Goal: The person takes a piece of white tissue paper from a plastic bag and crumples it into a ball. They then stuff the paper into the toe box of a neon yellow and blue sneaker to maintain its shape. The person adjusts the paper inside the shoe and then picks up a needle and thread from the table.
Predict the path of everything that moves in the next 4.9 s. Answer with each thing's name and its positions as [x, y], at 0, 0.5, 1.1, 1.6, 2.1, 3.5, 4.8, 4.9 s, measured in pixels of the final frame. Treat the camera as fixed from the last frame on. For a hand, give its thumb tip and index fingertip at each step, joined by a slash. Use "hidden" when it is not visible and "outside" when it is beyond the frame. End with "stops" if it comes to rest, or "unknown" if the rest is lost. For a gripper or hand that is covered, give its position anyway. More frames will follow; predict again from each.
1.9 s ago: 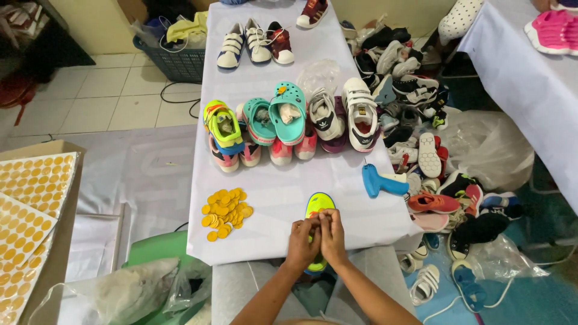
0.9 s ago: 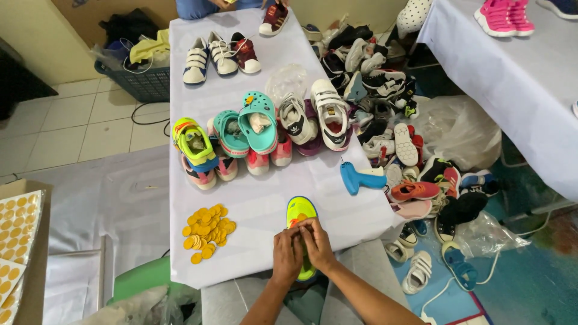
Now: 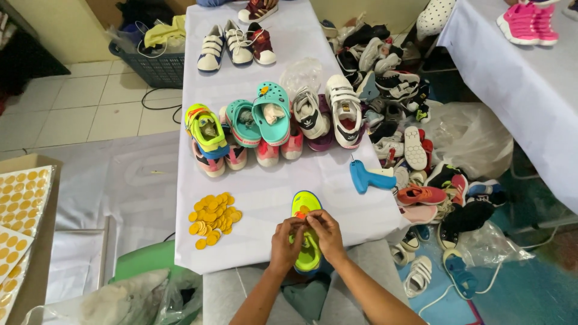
left hand: [304, 231]/[300, 221] [301, 228]/[301, 218] [299, 229]/[299, 221] [296, 229]/[297, 221] [295, 233]/[295, 226] stops
right hand: [309, 220]/[306, 217] [302, 222]/[300, 223] [302, 223]/[301, 223] [301, 222]/[298, 222] [299, 225]/[297, 225] [298, 232]/[295, 227] [298, 232]/[299, 229] [299, 234]/[299, 230]

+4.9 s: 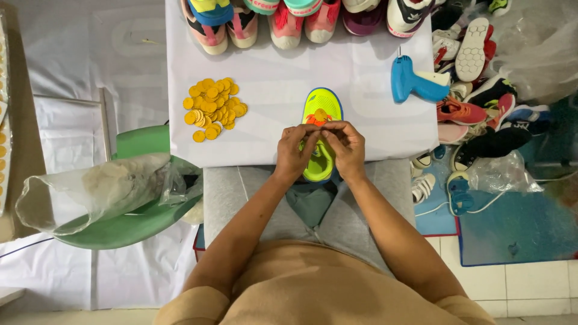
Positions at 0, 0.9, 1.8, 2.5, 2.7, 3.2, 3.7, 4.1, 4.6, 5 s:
right hand: [323, 132]/[324, 127] [335, 126]/[336, 121] [326, 131]/[324, 127] [323, 133]/[321, 128] [322, 134]/[320, 127] [322, 134]/[318, 128] [323, 134]/[318, 129] stops

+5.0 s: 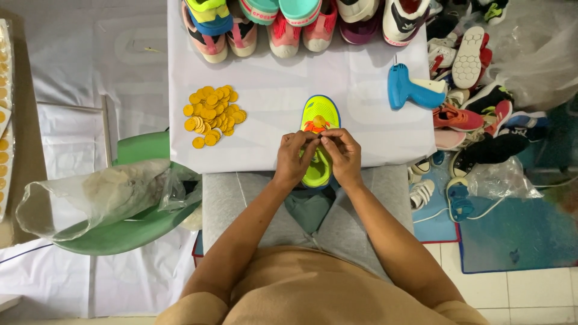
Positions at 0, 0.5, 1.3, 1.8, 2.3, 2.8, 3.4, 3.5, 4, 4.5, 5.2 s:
thin dark thread: [319, 136] [320, 135] [320, 135] [322, 135] [324, 135] [323, 134] [330, 135] [330, 135] [329, 138] [324, 136] [322, 137]
left hand: [318, 141]/[316, 138] [318, 141]/[316, 138] [318, 139]/[317, 138] [319, 140]/[319, 138] [318, 140]/[319, 137] [320, 141]/[321, 138] [325, 144]/[325, 145] [328, 147]/[327, 149] [330, 147]/[328, 148] [325, 146]/[323, 146] [323, 143]/[323, 142]
right hand: [324, 138]/[321, 135] [324, 137]/[322, 134] [324, 137]/[321, 132] [326, 137]/[323, 135] [329, 138]/[327, 139] [327, 136]/[328, 131] [335, 135]/[338, 131] [336, 137]/[337, 132] [333, 137]/[333, 134] [327, 137]/[322, 133] [325, 137]/[320, 135]

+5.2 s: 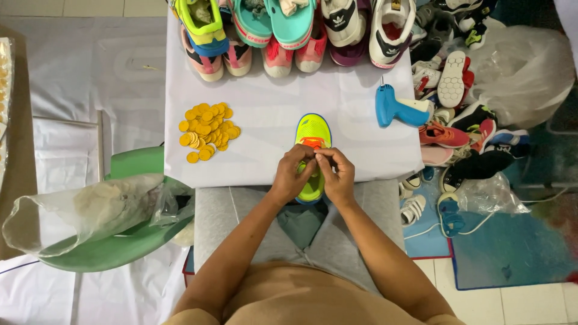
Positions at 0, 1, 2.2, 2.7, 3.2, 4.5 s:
right hand: [318, 155]/[313, 153] [316, 158]/[315, 157] [315, 158]/[315, 154] [315, 157]/[315, 151] [315, 159]/[316, 153] [329, 153]/[327, 152]

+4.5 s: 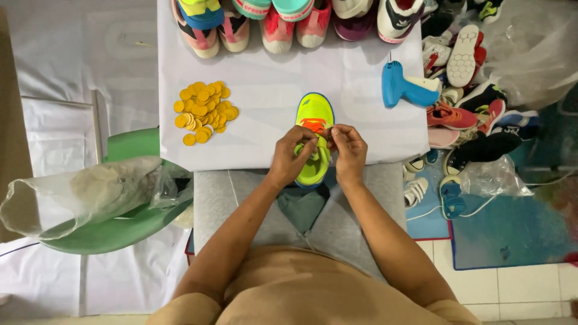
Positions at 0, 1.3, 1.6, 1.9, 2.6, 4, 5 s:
thin dark thread: [326, 131] [319, 140] stops
right hand: [334, 129]/[332, 128] [323, 137]/[323, 140] [321, 140]/[321, 142] [320, 140]/[320, 142] [320, 141]/[320, 142] [319, 141]/[321, 143] [318, 140]/[319, 138]

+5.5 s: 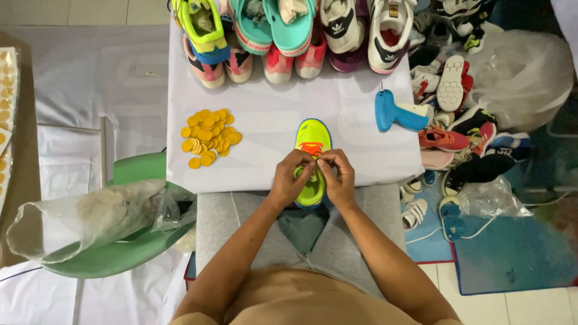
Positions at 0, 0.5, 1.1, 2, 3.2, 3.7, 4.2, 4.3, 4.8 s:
thin dark thread: [316, 161] [335, 155] [312, 140] [309, 140] [314, 137] stops
left hand: [312, 164]/[314, 162] [292, 150]/[298, 150] [299, 131]/[304, 131] [308, 141]/[314, 139] stops
right hand: [318, 159]/[318, 160] [368, 144]/[367, 146] [330, 125]/[327, 128] [310, 142]/[309, 140] [317, 139]/[315, 137] stops

